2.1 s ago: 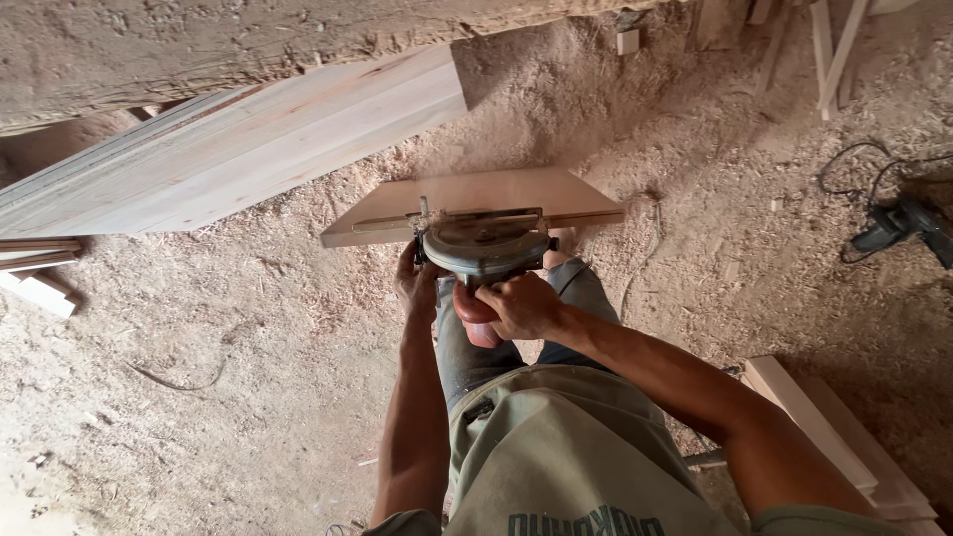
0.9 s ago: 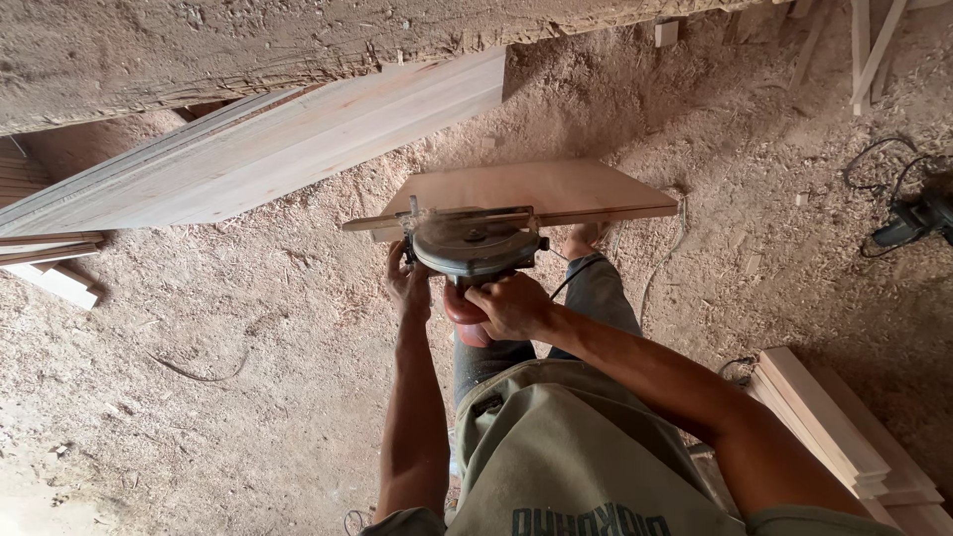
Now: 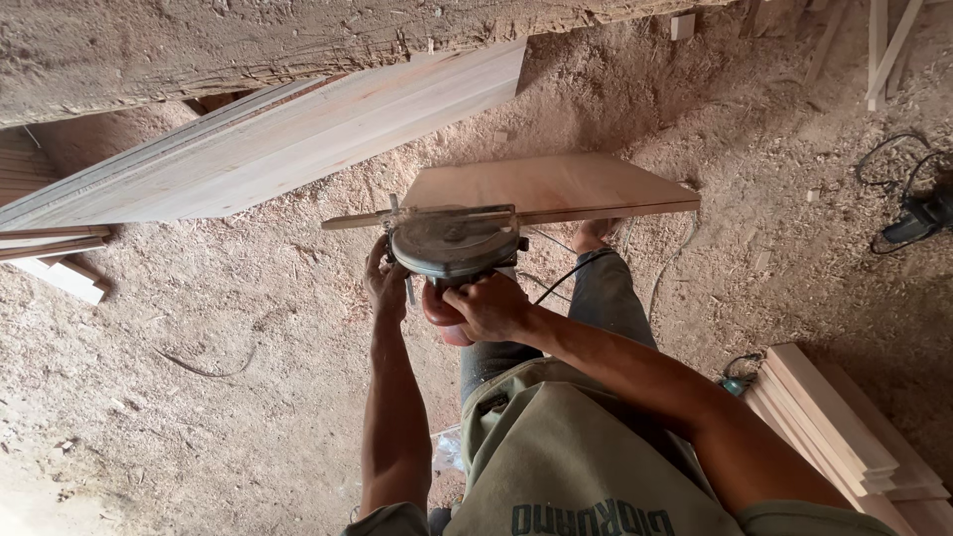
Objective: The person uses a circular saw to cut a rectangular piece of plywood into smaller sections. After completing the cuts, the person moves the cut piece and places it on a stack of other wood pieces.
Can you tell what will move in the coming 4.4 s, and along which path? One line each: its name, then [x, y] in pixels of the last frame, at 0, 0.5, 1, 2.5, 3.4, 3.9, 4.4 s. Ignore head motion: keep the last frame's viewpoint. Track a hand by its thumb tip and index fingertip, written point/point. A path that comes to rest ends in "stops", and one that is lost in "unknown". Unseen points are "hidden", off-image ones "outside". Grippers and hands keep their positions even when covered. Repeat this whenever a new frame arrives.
circular saw with red handle: [453, 258] [437, 258] [425, 259] [556, 254] outside outside [948, 280]
rectangular wooden panel: [539, 188] [539, 188] [539, 188] [546, 176] [693, 201] [615, 192] [551, 194]
left hand: [409, 254]/[385, 235] [397, 254]/[372, 236] [384, 253]/[363, 236] [414, 222]/[397, 182] [618, 223]/[625, 206] [612, 208]/[604, 195] [553, 204]/[552, 193]
right hand: [456, 308]/[452, 300] [443, 312]/[436, 301] [421, 308]/[422, 303] [542, 307]/[534, 294] [920, 377]/[940, 356] [920, 384]/[944, 361] [914, 331]/[917, 310]

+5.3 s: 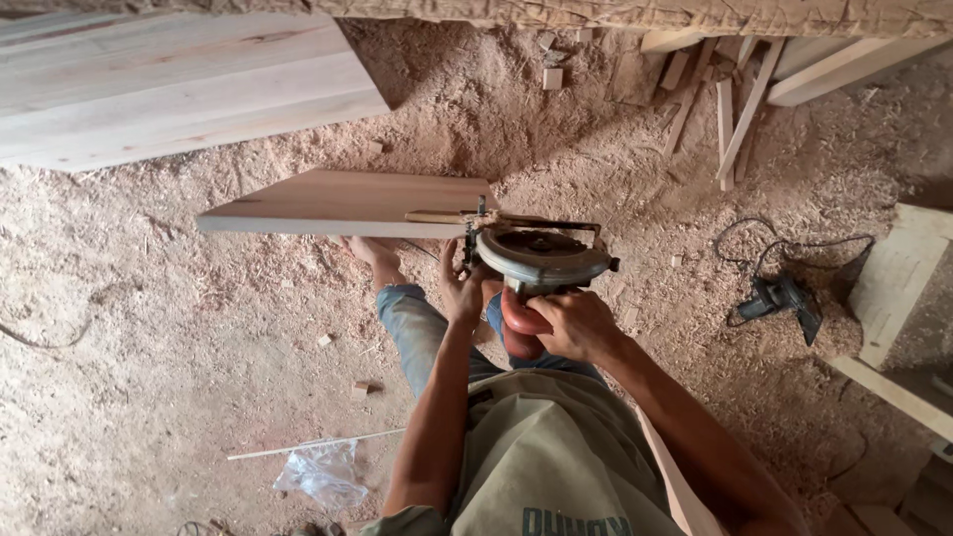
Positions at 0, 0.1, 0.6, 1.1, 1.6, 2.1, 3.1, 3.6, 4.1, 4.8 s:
circular saw with red handle: [536, 270] [534, 270] [523, 267] [499, 265] [465, 260] [447, 256] [385, 258] [344, 258] [309, 255] [271, 254]
left hand: [481, 266]/[455, 238] [478, 266]/[454, 238] [462, 266]/[448, 240] [439, 265]/[425, 240] [413, 262]/[400, 235] [398, 258]/[379, 231] [338, 260]/[327, 232] [304, 260]/[288, 232] [272, 255]/[232, 234] [231, 250]/[214, 227]
right hand: [542, 327]/[531, 307] [542, 327]/[534, 307] [527, 325]/[527, 309] [499, 324]/[497, 303] [464, 322]/[463, 303] [446, 317]/[445, 298] [379, 318]/[375, 301] [327, 317]/[326, 301] [287, 315]/[284, 301] [242, 309]/[243, 295]

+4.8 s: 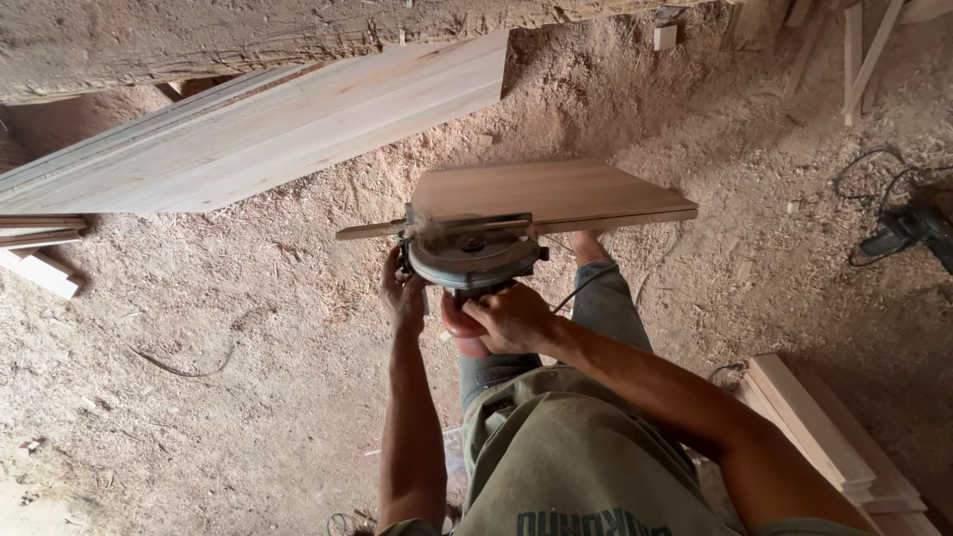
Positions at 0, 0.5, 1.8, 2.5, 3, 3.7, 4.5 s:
circular saw with red handle: [472, 265] [445, 265] [372, 290] [888, 357] outside outside outside
rectangular wooden panel: [536, 194] [536, 194] [536, 194] [551, 210] [640, 211] [675, 187] [600, 210]
left hand: [425, 267]/[398, 246] [405, 267]/[379, 247] [296, 295]/[299, 271] [446, 236]/[443, 235] [591, 217]/[572, 215] [603, 186]/[600, 197] [611, 219]/[609, 218]
right hand: [474, 323]/[471, 309] [448, 324]/[445, 313] [372, 349]/[376, 332] [840, 390]/[850, 372] [917, 367]/[932, 346] [934, 355]/[945, 327] [931, 351]/[942, 324]

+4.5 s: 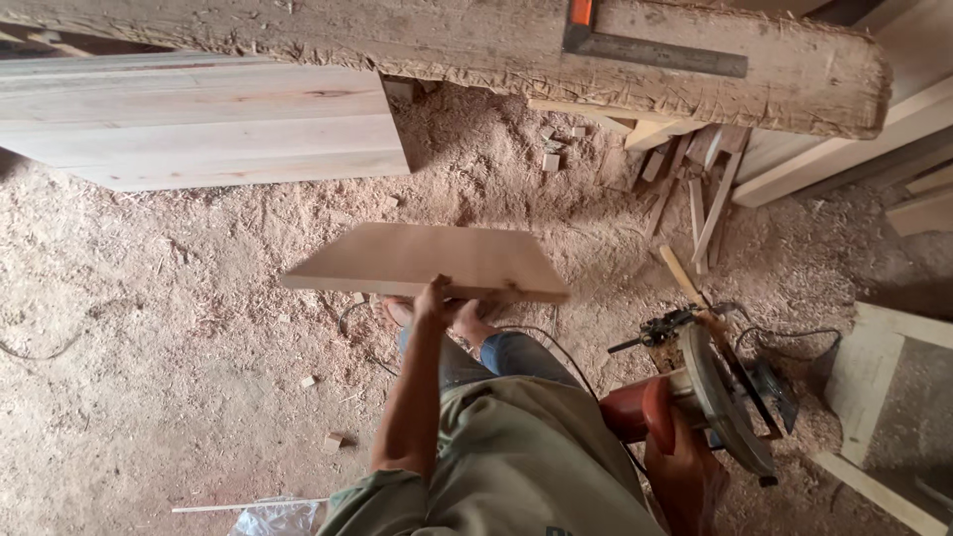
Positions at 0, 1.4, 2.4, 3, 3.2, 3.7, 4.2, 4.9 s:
circular saw with red handle: [697, 395] [515, 314] [482, 305] [443, 303] [438, 302] [428, 304] [411, 299] [379, 289]
rectangular wooden panel: [438, 261] [372, 243] stops
left hand: [446, 271]/[451, 275] [467, 312]/[438, 287] [432, 308]/[420, 282] [396, 305]/[385, 282] [393, 304]/[381, 280] [384, 309]/[372, 286] [370, 300]/[361, 277] [341, 290]/[332, 270]
right hand: [656, 427]/[668, 404] [520, 364]/[506, 340] [479, 353]/[475, 336] [433, 355]/[434, 338] [428, 354]/[429, 337] [419, 356]/[415, 333] [398, 348]/[402, 331] [367, 335]/[365, 321]

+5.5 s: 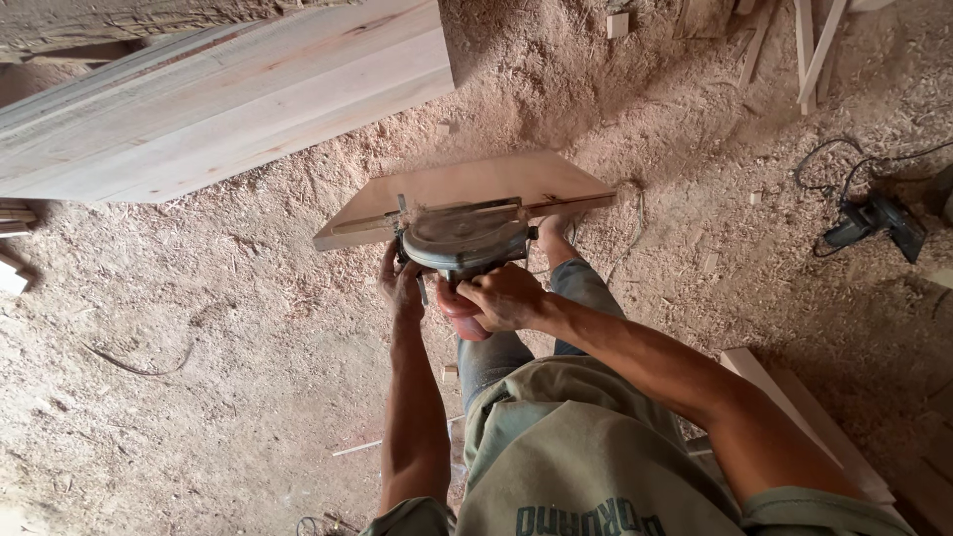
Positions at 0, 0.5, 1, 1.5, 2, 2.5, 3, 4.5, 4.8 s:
circular saw with red handle: [463, 250] [442, 250] [422, 252] [393, 253] [366, 256] [354, 260] [345, 263] [775, 334] [849, 336]
rectangular wooden panel: [463, 188] [463, 188] [463, 188] [463, 188] [463, 188] [463, 188] [463, 188] [526, 220] [580, 221]
left hand: [420, 258]/[400, 236] [399, 260]/[378, 239] [379, 257]/[329, 249] [350, 255]/[320, 238] [328, 259]/[310, 242] [315, 261]/[297, 246] [307, 262]/[291, 248] [478, 273]/[480, 279] [532, 217]/[547, 228]
right hand: [476, 309]/[471, 295] [452, 308]/[446, 296] [428, 307]/[423, 295] [398, 308]/[392, 296] [366, 308]/[360, 296] [350, 315]/[347, 304] [336, 320]/[334, 305] [740, 375]/[748, 356] [808, 372]/[822, 351]

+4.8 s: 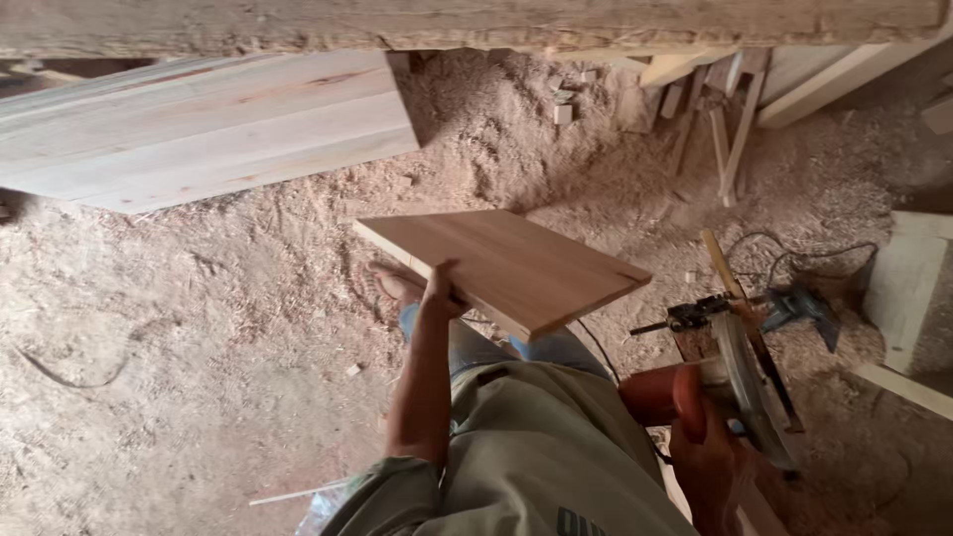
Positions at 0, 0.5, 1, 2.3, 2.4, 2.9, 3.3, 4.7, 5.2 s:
circular saw with red handle: [719, 383] [747, 375] [737, 352] [561, 310] [562, 309] [550, 304] [527, 302] [477, 299] [453, 293]
rectangular wooden panel: [503, 264] [471, 276] [416, 252] [413, 242] stops
left hand: [459, 255]/[475, 268] [480, 297]/[479, 302] [442, 268]/[440, 279] [510, 305]/[470, 274] [509, 306]/[472, 275] [497, 304]/[472, 275] [476, 301]/[448, 275] [430, 297]/[391, 271] [407, 291]/[392, 266]
right hand: [685, 416]/[698, 397] [709, 409]/[727, 384] [704, 396]/[711, 369] [568, 358]/[561, 343] [570, 356]/[565, 342] [557, 353]/[557, 342] [535, 350]/[531, 335] [481, 347]/[476, 333] [454, 337]/[448, 325]

